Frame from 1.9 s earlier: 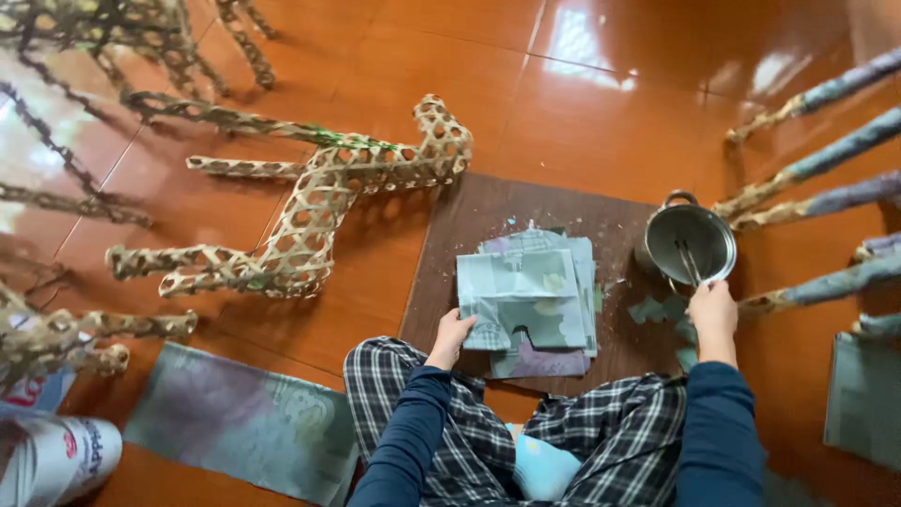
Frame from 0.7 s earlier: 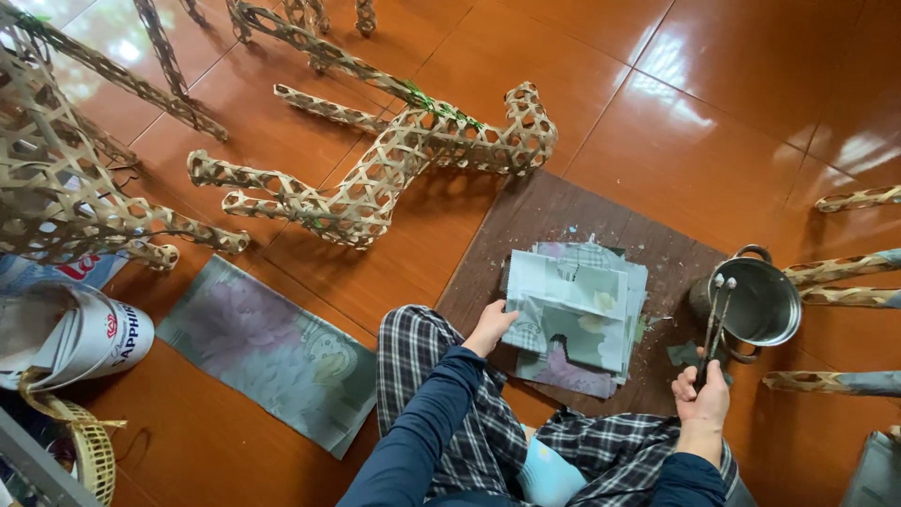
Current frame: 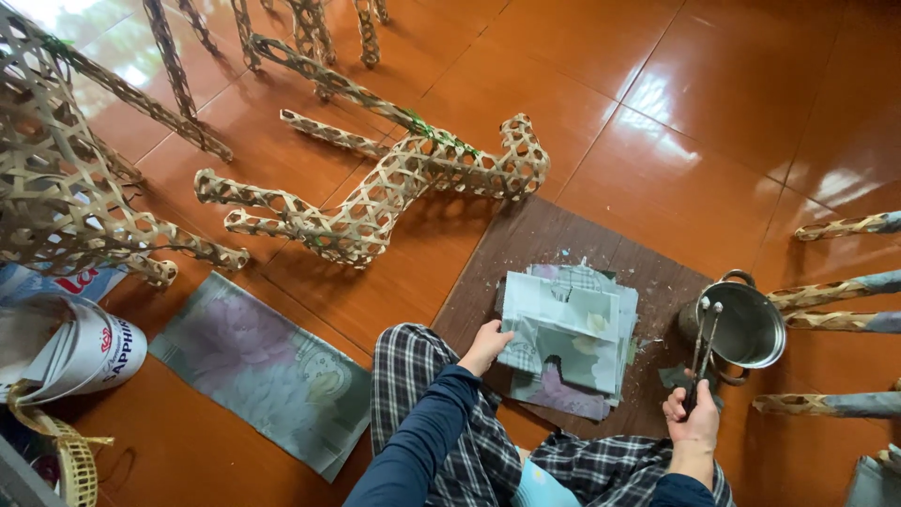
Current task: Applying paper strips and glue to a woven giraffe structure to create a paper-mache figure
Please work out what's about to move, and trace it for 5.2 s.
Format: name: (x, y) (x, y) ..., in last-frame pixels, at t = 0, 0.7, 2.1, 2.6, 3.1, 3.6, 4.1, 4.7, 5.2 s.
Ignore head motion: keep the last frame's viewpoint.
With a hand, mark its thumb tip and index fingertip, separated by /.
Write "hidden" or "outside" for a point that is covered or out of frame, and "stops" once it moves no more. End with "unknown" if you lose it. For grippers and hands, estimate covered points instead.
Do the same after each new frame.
pair of thin glue brushes: (701, 352) (704, 352) (707, 341) (714, 346) (631, 363) (586, 333) (605, 364) (647, 360) (641, 360)
notched grey-green paper sheet: (560, 331) (560, 330) (559, 326) (555, 326) (550, 323) (554, 316) stops
left hand: (511, 334)/(512, 330) (512, 334)/(506, 326) (507, 334)/(504, 325) (495, 333)/(493, 312) (507, 336)/(505, 314) (511, 354)/(515, 318) (501, 343)/(510, 316) (497, 348)/(507, 318) (506, 334)/(502, 315)
right hand: (707, 376)/(689, 368) (706, 377)/(691, 367) (702, 372)/(691, 360) (708, 381)/(696, 369) (639, 404)/(635, 388) (600, 384)/(600, 355) (617, 407)/(614, 398) (645, 411)/(655, 399) (640, 408)/(651, 396)

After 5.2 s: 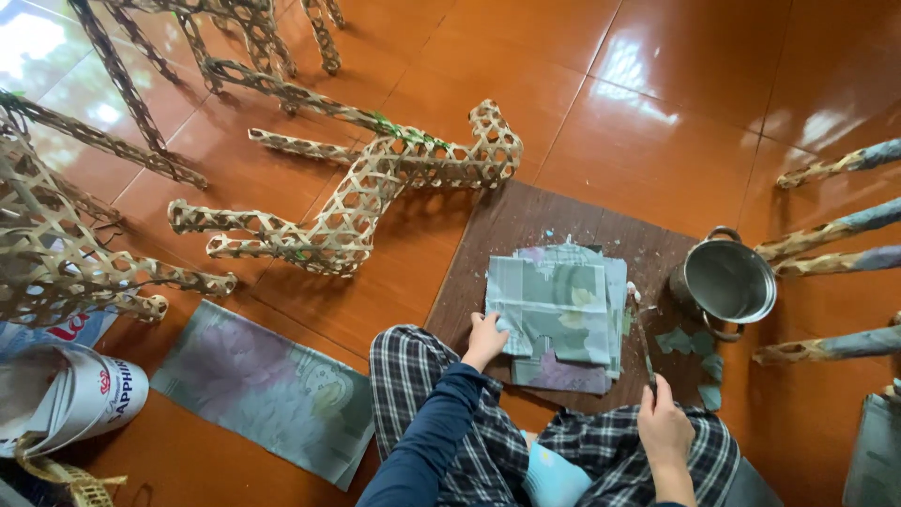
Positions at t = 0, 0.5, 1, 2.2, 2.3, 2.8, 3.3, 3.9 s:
pair of thin glue brushes: (643, 341) (641, 335) (638, 331) (719, 305) (713, 310) (572, 345) (515, 319) (526, 361)
left hand: (506, 331)/(499, 313) (504, 326)/(498, 312) (504, 325)/(497, 311) (501, 327)/(484, 307) (499, 325)/(481, 304) (501, 323)/(493, 314) (496, 340)/(497, 328) (495, 313)/(503, 321)
right hand: (648, 390)/(658, 376) (646, 383)/(655, 373) (644, 382)/(653, 371) (728, 337)/(733, 329) (723, 347)/(718, 342) (592, 391)/(588, 376) (541, 364)/(534, 334) (544, 401)/(540, 388)

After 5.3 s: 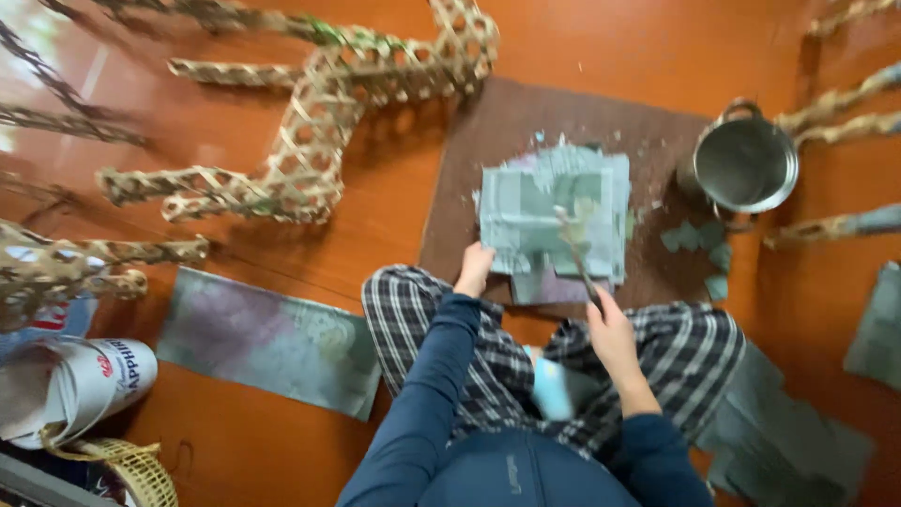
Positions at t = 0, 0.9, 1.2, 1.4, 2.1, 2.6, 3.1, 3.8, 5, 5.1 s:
pair of thin glue brushes: (579, 256) (533, 205) (529, 236) (522, 284) (617, 215) (583, 290) (591, 259) (522, 211) (581, 251) (594, 233)
left hand: (497, 253)/(495, 243) (500, 254)/(496, 244) (493, 231)/(484, 239) (496, 230)/(497, 234) (487, 241)/(494, 245) stops
right hand: (589, 309)/(593, 287) (545, 241)/(544, 224) (549, 273)/(550, 260) (545, 321)/(540, 307) (618, 238)/(611, 234) (591, 324)/(589, 312) (588, 307)/(590, 286) (546, 262)/(540, 229) (589, 294)/(583, 281) (597, 266)/(593, 258)

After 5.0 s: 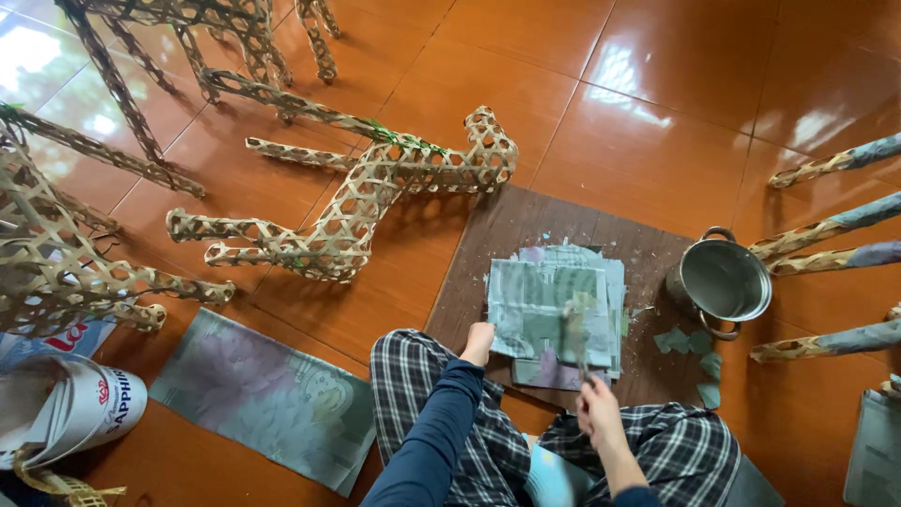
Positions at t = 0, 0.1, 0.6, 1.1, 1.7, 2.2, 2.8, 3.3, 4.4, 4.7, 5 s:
pair of thin glue brushes: (579, 342) (591, 326) (695, 309) (703, 315) (729, 317) stops
notched grey-green paper sheet: (549, 311) (548, 311) (551, 309) (549, 311) (549, 308) (549, 311) (552, 328) (603, 314) (636, 322) (683, 323) (677, 334)
woven bamboo giraffe frame: (363, 197) (363, 197) (363, 197) (363, 197) (363, 197) (363, 197) (363, 197) (368, 183) (416, 203) (465, 247) (459, 279)
left hand: (491, 325)/(495, 332) (491, 324)/(496, 331) (497, 325)/(499, 327) (499, 326)/(494, 322) (497, 327)/(503, 327) (508, 332)/(512, 323) (505, 385)/(507, 368) (383, 224)/(369, 205) (409, 245)/(394, 225) (426, 289)/(426, 278) (436, 315)/(430, 306)
right hand: (585, 385)/(579, 372) (593, 358)/(589, 350) (700, 326)/(685, 317) (725, 327)/(695, 316) (601, 352)/(594, 349) (548, 354)/(518, 354) (592, 326)/(567, 314) (646, 322)/(628, 301) (684, 331)/(663, 309) (728, 348)/(720, 315) (711, 356)/(701, 321)

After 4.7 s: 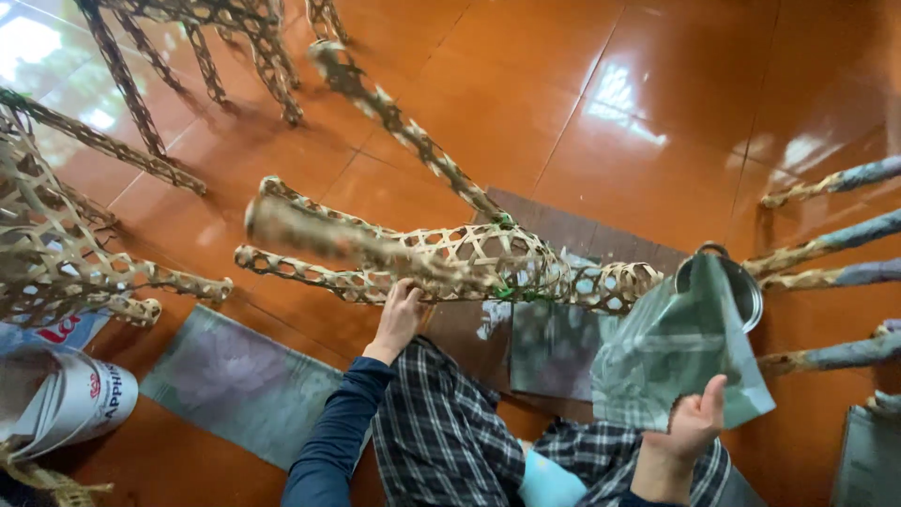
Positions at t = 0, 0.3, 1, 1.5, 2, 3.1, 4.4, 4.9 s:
notched grey-green paper sheet: (679, 352) (673, 363) (667, 362) (685, 325) (523, 305) (509, 293) (498, 289) (495, 291)
woven bamboo giraffe frame: (465, 263) (457, 293) (462, 301) (465, 298) (450, 311) (437, 302) stops
left hand: (422, 302)/(422, 290) (431, 328)/(425, 318) (439, 335)/(434, 308) (443, 339)/(432, 300) (439, 352)/(422, 312) (438, 340)/(421, 297) (400, 314)/(414, 292) (411, 271)/(406, 251)
right hand: (722, 380)/(715, 347) (706, 388)/(697, 352) (694, 386)/(691, 351) (650, 318)/(643, 347) (482, 361)/(490, 357) (475, 336)/(482, 318) (460, 342)/(462, 297) (459, 341)/(457, 312)

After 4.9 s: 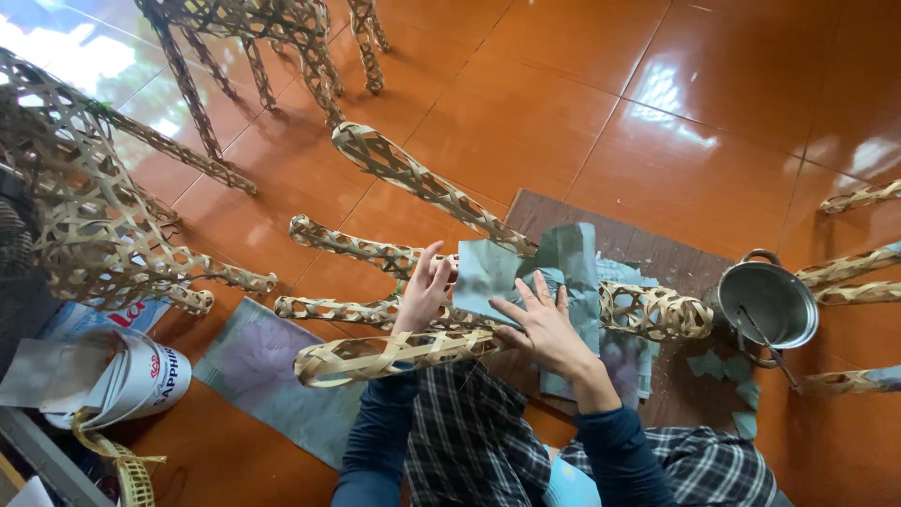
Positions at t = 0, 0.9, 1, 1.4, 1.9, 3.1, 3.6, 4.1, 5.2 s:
notched grey-green paper sheet: (532, 282) (528, 282) (529, 283) (531, 281) (530, 281) (529, 300) (530, 294) stops
left hand: (448, 261)/(444, 242) (469, 294)/(467, 300) (469, 295)/(467, 300) (472, 309)/(468, 325) (472, 312)/(466, 315) (468, 271)/(463, 277) stops
right hand: (495, 331)/(493, 302) (517, 317)/(507, 301) (519, 316)/(507, 299) (528, 313)/(508, 298) (531, 321)/(506, 299) (590, 254)/(592, 259) (511, 317)/(513, 289) (518, 333)/(523, 277) (517, 334)/(522, 279)

